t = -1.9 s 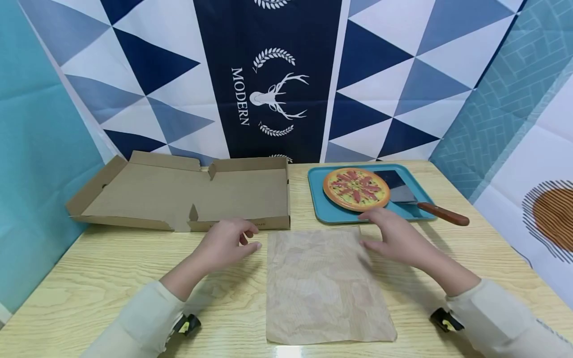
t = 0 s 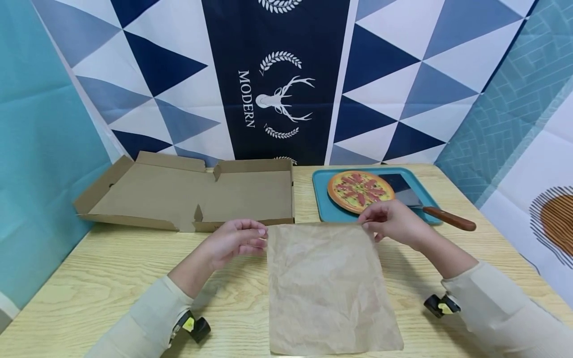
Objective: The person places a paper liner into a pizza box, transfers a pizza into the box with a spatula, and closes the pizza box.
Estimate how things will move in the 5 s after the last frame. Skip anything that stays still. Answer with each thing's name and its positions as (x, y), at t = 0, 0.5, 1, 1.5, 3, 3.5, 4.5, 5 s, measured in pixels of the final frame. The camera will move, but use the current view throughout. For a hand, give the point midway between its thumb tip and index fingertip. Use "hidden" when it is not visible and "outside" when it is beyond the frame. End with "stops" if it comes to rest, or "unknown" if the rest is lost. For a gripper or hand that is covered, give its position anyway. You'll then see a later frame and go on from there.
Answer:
brown paper liner: (329, 286) (326, 275) (322, 266) (319, 246) (304, 209) (300, 199) (277, 175) (267, 173)
left hand: (274, 234) (277, 232) (277, 235) (273, 224) (251, 195) (236, 197) (210, 200) (207, 198)
right hand: (371, 225) (375, 217) (373, 211) (372, 204) (356, 192) (350, 185) (320, 158) (303, 156)

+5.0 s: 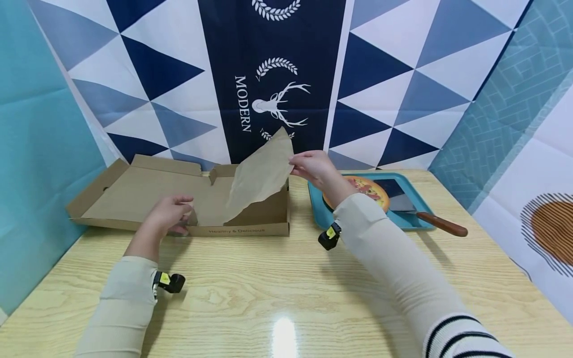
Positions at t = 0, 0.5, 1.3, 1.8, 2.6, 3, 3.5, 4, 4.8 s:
brown paper liner: (262, 177) (249, 178) (242, 190) (245, 196) (245, 198) (245, 198) (245, 198) (245, 198) (252, 198)
left hand: (202, 202) (202, 213) (204, 213) (204, 213) (204, 214) (203, 215) (208, 208) (239, 207) (255, 212)
right hand: (298, 160) (283, 162) (283, 178) (294, 185) (302, 181) (306, 187) (307, 195) (315, 198) (298, 205)

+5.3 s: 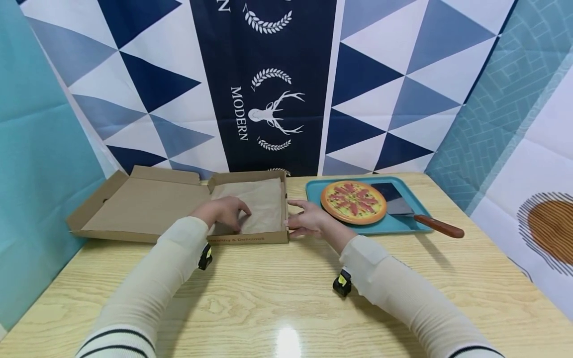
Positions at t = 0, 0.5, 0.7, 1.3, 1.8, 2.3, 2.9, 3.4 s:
metal spatula with wooden handle: (413, 216) (413, 216) (413, 216) (413, 216) (413, 216) (413, 216) (404, 212) (396, 208)
left hand: (256, 223) (259, 223) (260, 223) (259, 222) (265, 214) (272, 209) (283, 216) (293, 222)
right hand: (296, 211) (296, 212) (296, 212) (295, 213) (303, 215) (322, 215) (372, 210) (413, 214)

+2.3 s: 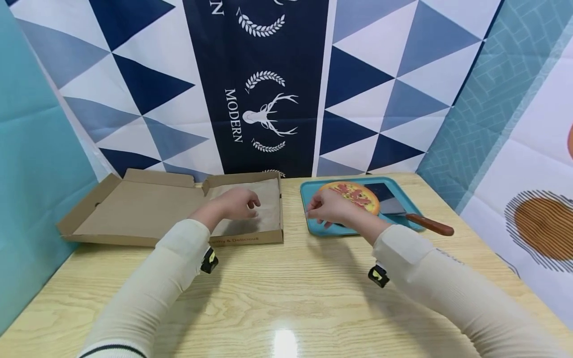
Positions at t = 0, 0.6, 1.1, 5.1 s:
metal spatula with wooden handle: (405, 214) (396, 211) (389, 208) hidden
left hand: (267, 210) (278, 217) (288, 222) (318, 214)
right hand: (317, 215) (366, 210) (405, 213) unknown

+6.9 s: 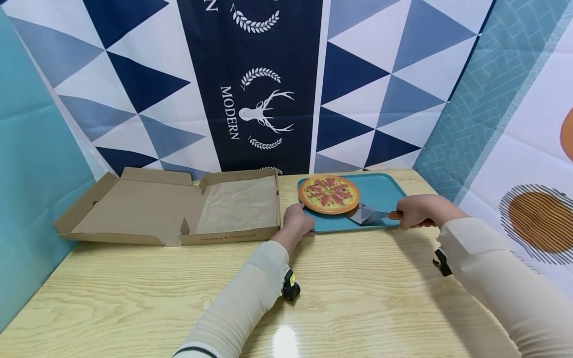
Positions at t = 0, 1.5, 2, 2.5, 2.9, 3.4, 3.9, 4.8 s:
round pizza: (329, 194) (329, 194) (329, 194) (329, 194) (333, 197) (337, 201) (343, 197) (343, 184)
metal spatula with wooden handle: (383, 215) (363, 210) (363, 212) (363, 213) (369, 217) (377, 219) (383, 214) (387, 200)
left hand: (315, 213) (315, 213) (316, 213) (316, 213) (316, 213) (315, 214) (317, 214) (327, 210)
right hand: (414, 222) (390, 220) unknown

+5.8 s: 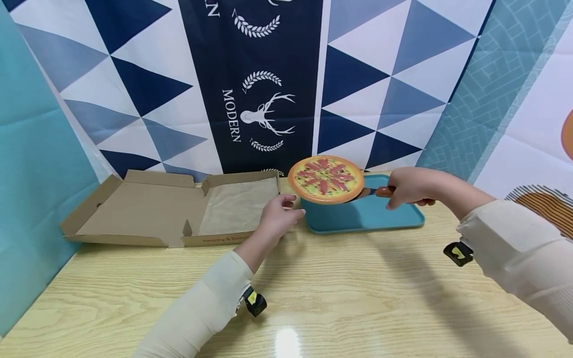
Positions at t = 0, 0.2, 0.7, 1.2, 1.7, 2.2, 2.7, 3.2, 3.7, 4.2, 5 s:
round pizza: (326, 179) (318, 180) (299, 185) (287, 188) (276, 191) (266, 191) (256, 194) (251, 195) (247, 196) (244, 198) (240, 204)
metal spatula with wooden handle: (372, 192) (364, 193) (344, 196) (331, 199) (319, 201) (308, 202) (297, 204) (290, 204) (283, 203) (278, 204) (271, 208)
left hand: (309, 205) (303, 207) (283, 211) (264, 217) (246, 217) (229, 215) (208, 213) (197, 214) (198, 225) stops
right hand: (401, 209) (392, 209) (371, 211) (359, 214) (346, 216) (333, 217) (322, 219) (314, 216) (306, 214) (301, 211) (292, 217)

